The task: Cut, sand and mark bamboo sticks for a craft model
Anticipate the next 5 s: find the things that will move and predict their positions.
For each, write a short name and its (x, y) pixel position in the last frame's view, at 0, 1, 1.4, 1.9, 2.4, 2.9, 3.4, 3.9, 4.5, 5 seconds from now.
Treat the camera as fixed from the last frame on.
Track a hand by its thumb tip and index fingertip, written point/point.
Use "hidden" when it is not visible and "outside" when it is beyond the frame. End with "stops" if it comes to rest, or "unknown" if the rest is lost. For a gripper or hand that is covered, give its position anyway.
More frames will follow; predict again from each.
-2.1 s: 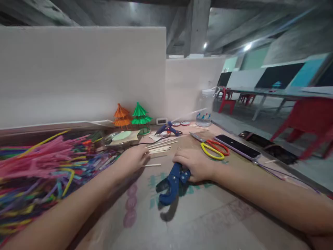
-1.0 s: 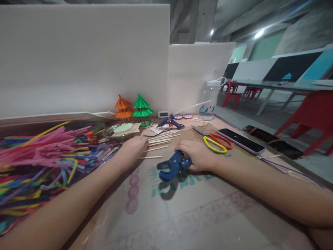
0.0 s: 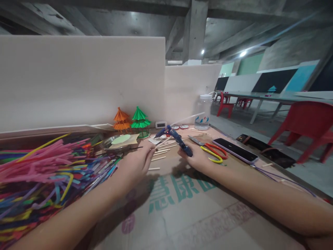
blue pipe cutter: (182, 143) (180, 141) (182, 142) (184, 137) (173, 183) (173, 181) (181, 150) (182, 149) (183, 143) (184, 142)
left hand: (152, 150)/(153, 151) (154, 154)/(154, 159) (154, 150)/(156, 154) (152, 151)/(152, 154) (145, 157)/(148, 159) (145, 156)/(144, 160) (150, 147)/(152, 151) (154, 151)/(155, 154) stops
right hand: (176, 151)/(180, 152) (179, 149)/(182, 149) (177, 150)/(185, 155) (180, 147)/(189, 152) (183, 173)/(177, 168) (181, 172)/(176, 167) (178, 155)/(177, 149) (178, 154)/(177, 145) (180, 149)/(181, 146) (180, 149)/(181, 146)

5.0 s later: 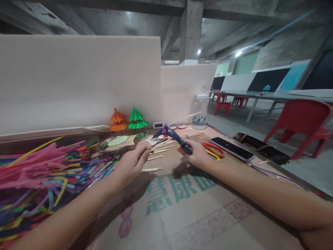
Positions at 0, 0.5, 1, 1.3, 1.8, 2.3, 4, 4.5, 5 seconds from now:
blue pipe cutter: (182, 142) (181, 143) (181, 142) (180, 141) (180, 141) (181, 142) (164, 182) stops
right hand: (177, 149)/(178, 146) (178, 150)/(177, 144) (177, 149)/(179, 147) (177, 148)/(179, 147) (177, 149)/(184, 153) (176, 150)/(185, 154) (175, 174)/(172, 169) stops

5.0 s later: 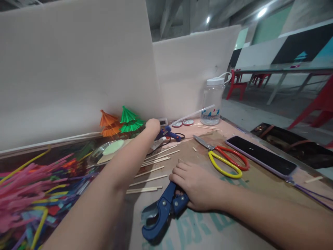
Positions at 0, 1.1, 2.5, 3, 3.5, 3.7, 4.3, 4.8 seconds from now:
blue pipe cutter: (164, 210) (197, 157) (238, 107) (233, 111) (202, 140) (193, 142) (185, 141) (193, 134)
thin bamboo stick: hidden hidden (202, 141) (141, 143) (241, 128) (154, 148) (215, 219) hidden
right hand: (178, 194)/(174, 185) (185, 167)/(183, 160) (208, 131)/(205, 125) (213, 122)/(210, 122) (188, 152)/(187, 149) (183, 160)/(184, 154) (180, 155)/(179, 150) (198, 151)/(195, 144)

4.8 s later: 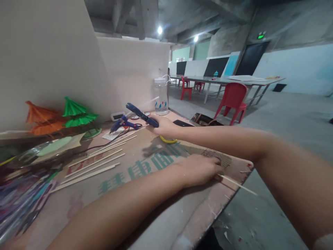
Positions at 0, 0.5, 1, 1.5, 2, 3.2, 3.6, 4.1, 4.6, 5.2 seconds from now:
blue pipe cutter: (143, 115) (149, 113) (136, 122) (132, 134) (138, 146) (123, 148) (133, 130) (135, 134) (126, 169) (132, 168)
thin bamboo stick: (237, 183) (225, 164) (99, 125) (113, 142) (124, 156) (61, 224) (101, 148) (105, 141) (110, 144) hidden
left hand: (217, 175)/(219, 178) (214, 184)/(215, 186) (87, 141)/(98, 148) (96, 152)/(105, 153) (102, 162)/(114, 167) (92, 170)/(101, 137) (102, 145)/(111, 151) (96, 151)/(99, 159) (94, 162)/(97, 162) (98, 155)/(98, 157)
right hand: (147, 127)/(146, 123) (149, 127)/(150, 126) (130, 133)/(133, 133) (136, 138)/(132, 130) (143, 131)/(135, 126) (125, 160)/(122, 154) (130, 140)/(136, 140) (134, 144)/(141, 143) (136, 169)/(133, 156) (141, 128)/(145, 129)

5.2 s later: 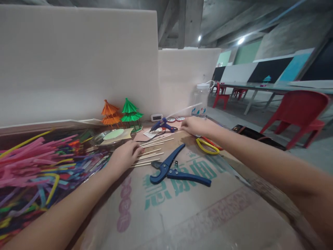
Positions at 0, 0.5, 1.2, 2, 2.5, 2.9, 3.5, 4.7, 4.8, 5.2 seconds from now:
blue pipe cutter: (172, 171) (172, 171) (172, 171) (172, 171) (169, 171) (165, 177) (182, 129) (162, 148) (162, 146) (164, 142)
thin bamboo stick: hidden hidden hidden hidden hidden hidden (155, 123) (148, 141) (148, 139) (153, 139)
left hand: (142, 150)/(140, 152) (141, 150)/(141, 152) (141, 150)/(141, 152) (140, 149)/(143, 150) (139, 151)/(140, 152) (138, 152)/(140, 150) (138, 133)/(142, 135) (162, 155)/(160, 141) (160, 153)/(158, 138) (148, 151)/(151, 132)
right hand: (180, 132)/(183, 134) (177, 130)/(178, 127) (178, 129)/(179, 126) (203, 109)/(191, 123) (185, 184)/(166, 158) (182, 169)/(166, 164) (176, 139)/(176, 136) (172, 155)/(165, 141) (174, 152)/(167, 140) (176, 148)/(172, 139)

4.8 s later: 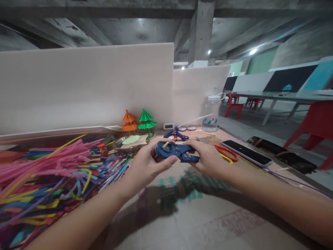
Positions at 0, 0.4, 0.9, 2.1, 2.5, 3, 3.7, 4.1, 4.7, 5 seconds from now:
blue pipe cutter: (176, 151) (179, 148) (181, 149) (183, 142) (183, 145) (186, 141) (180, 162) (180, 174) stops
thin bamboo stick: (166, 144) (170, 144) (176, 146) (168, 139) (151, 175) (159, 165) (151, 162) (142, 169) (152, 156) (159, 150)
left hand: (177, 157)/(174, 144) (169, 153)/(168, 139) (165, 150)/(170, 152) (165, 145)/(164, 155) (170, 153)/(166, 147) (174, 155)/(169, 163) (152, 162)/(151, 163) (135, 149)/(136, 151) (154, 159)/(150, 162) (157, 154)/(154, 158)
right hand: (187, 159)/(181, 147) (188, 155)/(184, 146) (190, 154)/(185, 145) (183, 153)/(186, 154) (185, 154)/(186, 153) (186, 151)/(189, 152) (190, 165)/(188, 159) (190, 186)/(182, 160) stops

